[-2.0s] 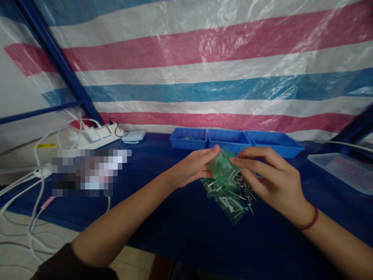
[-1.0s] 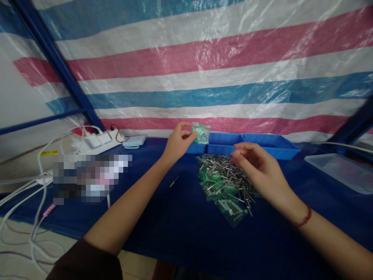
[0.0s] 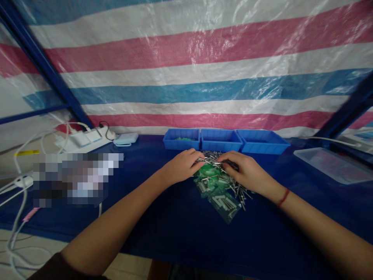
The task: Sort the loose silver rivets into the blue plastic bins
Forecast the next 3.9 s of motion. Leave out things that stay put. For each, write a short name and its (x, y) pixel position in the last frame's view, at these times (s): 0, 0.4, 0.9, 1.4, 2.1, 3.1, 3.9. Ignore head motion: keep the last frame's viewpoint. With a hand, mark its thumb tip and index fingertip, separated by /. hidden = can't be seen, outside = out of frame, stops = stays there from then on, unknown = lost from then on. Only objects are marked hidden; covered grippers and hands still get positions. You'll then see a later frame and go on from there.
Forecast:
small green plastic bag of parts: hidden (224, 178) (219, 175) (219, 162) (216, 158) (180, 128) hidden
left hand: (204, 163)/(206, 162) (199, 158)/(204, 156) (204, 157)/(205, 154) (222, 168)/(219, 168) (221, 157)/(219, 165) (179, 129)/(175, 123) (206, 167)/(211, 170)
right hand: (224, 164)/(216, 162) (216, 182)/(221, 177) (222, 171)/(221, 175) (227, 154)/(223, 152) (231, 162)/(220, 157) (230, 148)/(228, 146) (213, 174)/(208, 171)

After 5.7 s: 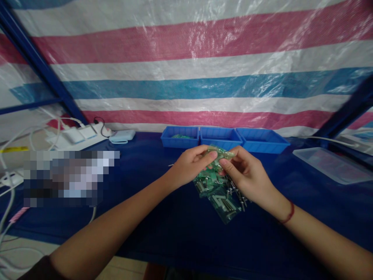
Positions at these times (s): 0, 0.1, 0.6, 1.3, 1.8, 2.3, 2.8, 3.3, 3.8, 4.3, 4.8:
small green plastic bag of parts: (219, 156) (220, 153) (177, 134) hidden hidden hidden hidden hidden hidden hidden hidden
small green plastic bag of parts: hidden hidden (205, 169) (206, 168) (213, 156) (216, 158) (213, 153) (191, 129) hidden hidden hidden
small green plastic bag of parts: hidden hidden hidden hidden hidden hidden hidden (218, 180) (221, 180) (215, 158) (219, 153)
left hand: (218, 157)/(219, 158) (218, 159)/(218, 161) (176, 134)/(172, 128) (206, 152)/(206, 157) (216, 161)/(215, 162) (207, 141)/(218, 163) (217, 157)/(216, 158) (192, 136)/(196, 129) (197, 148)/(199, 144) (216, 157)/(214, 150) (216, 156)/(217, 158)
right hand: (219, 161)/(226, 164) (221, 159)/(227, 162) (217, 163)/(215, 152) (212, 173)/(209, 174) (219, 160)/(218, 161) (233, 163)/(222, 160) (219, 163)/(219, 155) (229, 156)/(225, 152) (217, 183)/(216, 179) (225, 155)/(223, 159) (220, 162)/(221, 162)

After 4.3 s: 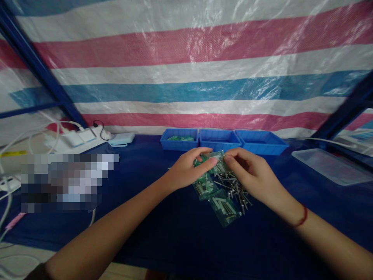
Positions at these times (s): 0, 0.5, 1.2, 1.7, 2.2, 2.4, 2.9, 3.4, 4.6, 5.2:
small green plastic bag of parts: (214, 161) (218, 156) (215, 160) (203, 134) hidden hidden hidden hidden hidden hidden
small green plastic bag of parts: (226, 209) (226, 209) (226, 209) (226, 209) (226, 209) (224, 207) (225, 197) (214, 162) (218, 153) hidden
left hand: (215, 160)/(213, 153) (216, 158)/(216, 161) (215, 162)/(218, 161) (194, 160)/(201, 160) (207, 184)/(209, 182) (224, 219)/(221, 193) (225, 197)/(221, 189) (213, 161)/(210, 158) (211, 163)/(215, 155) (209, 176)/(209, 173)
right hand: (224, 158)/(223, 162) (219, 165)/(220, 165) (227, 151)/(220, 153) (207, 135)/(208, 133) (215, 154)/(211, 152) (224, 161)/(220, 161) (225, 163)/(221, 165) (216, 170)/(220, 176) (226, 149)/(224, 147) (199, 136)/(200, 128)

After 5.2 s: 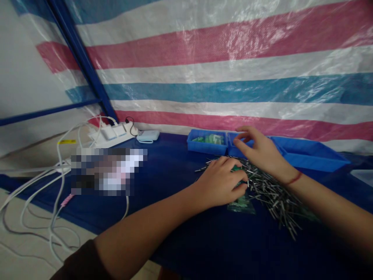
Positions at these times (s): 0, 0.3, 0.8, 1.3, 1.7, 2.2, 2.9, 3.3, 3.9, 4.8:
small green plastic bag of parts: (309, 213) (309, 213) (320, 210) (326, 217) (331, 219) (330, 189) (277, 179) (291, 195) (274, 176) (211, 140)
left hand: (248, 186)/(246, 182) (247, 188)/(246, 185) (248, 188)/(248, 185) (248, 188)/(248, 186) (249, 190)/(248, 187) (272, 193)/(266, 177) (278, 186)/(266, 192) (280, 173)/(272, 201) (277, 181)/(266, 184) (242, 182)/(233, 186)
right hand: (235, 140)/(234, 131) (286, 170)/(282, 171) (313, 203)/(304, 194) (317, 201)/(313, 198) (321, 208)/(343, 215) (317, 176)/(316, 180) (278, 195)/(278, 193) (307, 200)/(296, 196) (281, 192)/(276, 171) (217, 127)/(214, 125)

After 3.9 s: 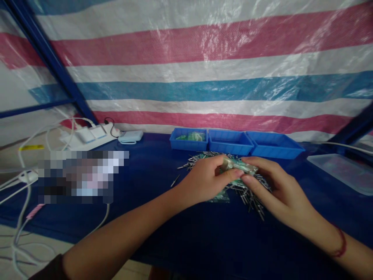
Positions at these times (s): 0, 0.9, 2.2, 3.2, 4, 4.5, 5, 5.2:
small green plastic bag of parts: (239, 166) (191, 138) hidden hidden hidden hidden hidden hidden
small green plastic bag of parts: hidden (212, 165) (236, 167) (230, 163) (181, 136) hidden hidden hidden
small green plastic bag of parts: (220, 197) (220, 197) (220, 197) (220, 197) (220, 197) (216, 194) (210, 189) (213, 178)
left hand: (240, 171)/(233, 175) (216, 175)/(210, 179) (236, 166)/(231, 167) (234, 158)/(228, 169) (227, 179)/(221, 178) (197, 149)/(195, 156) (210, 159)/(206, 166) (221, 157)/(215, 168)
right hand: (245, 180)/(239, 162) (195, 125)/(194, 123) (244, 166)/(246, 163) (247, 174)/(239, 163) (187, 130)/(186, 127) (217, 201)/(214, 190) (215, 196)/(215, 195) (221, 182)/(218, 186)

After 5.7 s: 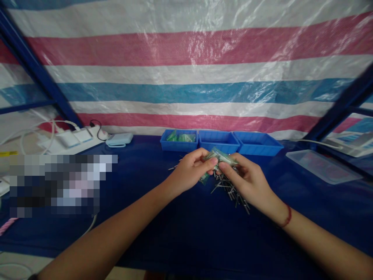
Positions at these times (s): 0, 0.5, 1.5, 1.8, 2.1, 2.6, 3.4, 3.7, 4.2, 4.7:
small green plastic bag of parts: (220, 158) (216, 159) (178, 128) (179, 137) hidden hidden hidden hidden hidden hidden
small green plastic bag of parts: hidden hidden (201, 175) (201, 175) (200, 173) (203, 165) (208, 157) (211, 163) (203, 158) (187, 128)
left hand: (219, 160)/(215, 164) (218, 159)/(218, 163) (200, 172)/(196, 169) (193, 165)/(193, 169) (188, 159)/(188, 164) (202, 153)/(205, 159) (198, 142)/(208, 149) (212, 158)/(213, 157) (207, 155)/(204, 150) (197, 162)/(194, 167)
right hand: (221, 166)/(220, 168) (231, 165)/(224, 152) (185, 127)/(183, 128) (198, 142)/(194, 141) (199, 181)/(203, 175) (209, 169)/(207, 171) (219, 162)/(218, 166) (223, 166)/(213, 162) (208, 161)/(210, 163) (194, 129)/(192, 129)

